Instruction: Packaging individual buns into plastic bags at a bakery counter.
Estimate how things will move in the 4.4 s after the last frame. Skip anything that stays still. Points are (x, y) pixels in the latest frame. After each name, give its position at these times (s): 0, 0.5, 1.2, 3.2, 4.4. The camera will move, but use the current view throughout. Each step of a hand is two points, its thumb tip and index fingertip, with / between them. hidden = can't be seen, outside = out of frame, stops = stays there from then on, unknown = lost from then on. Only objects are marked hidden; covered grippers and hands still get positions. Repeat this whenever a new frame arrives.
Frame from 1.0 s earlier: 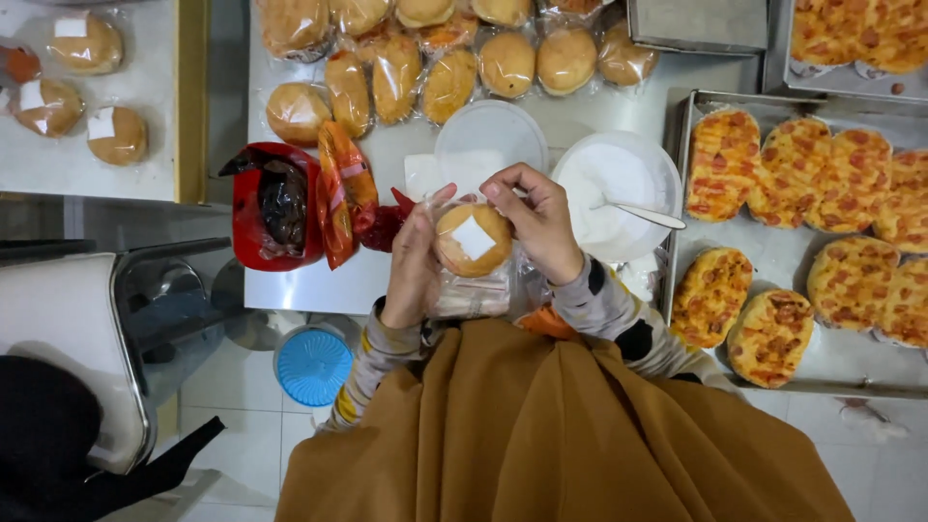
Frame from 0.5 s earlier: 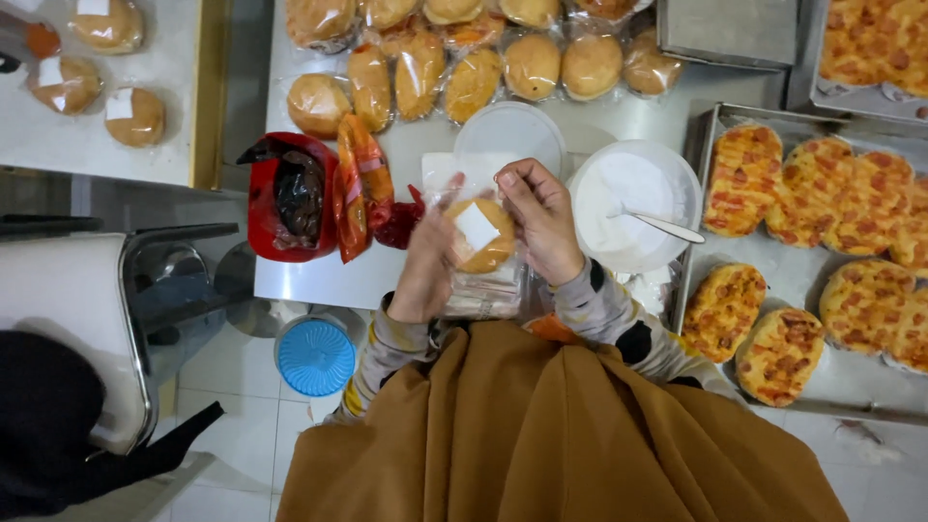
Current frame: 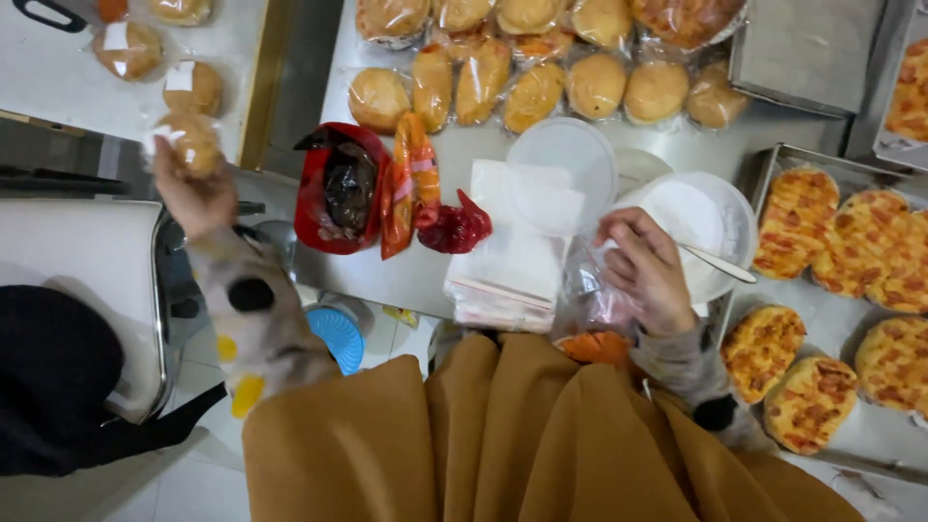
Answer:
bagged round bun with white label: (187, 144) (134, 104) (151, 131) stops
orange cloth: (594, 347) (594, 347) (616, 395) (644, 470) (644, 470)
left hand: (160, 138)/(173, 124) (95, 72)/(101, 66) (601, 389)/(629, 358) (552, 226)/(571, 187) (513, 323)/(533, 306)
right hand: (617, 227)/(604, 228) (658, 276)/(654, 268) (621, 387)/(618, 379) (673, 331)/(579, 265) (647, 320)/(687, 319)

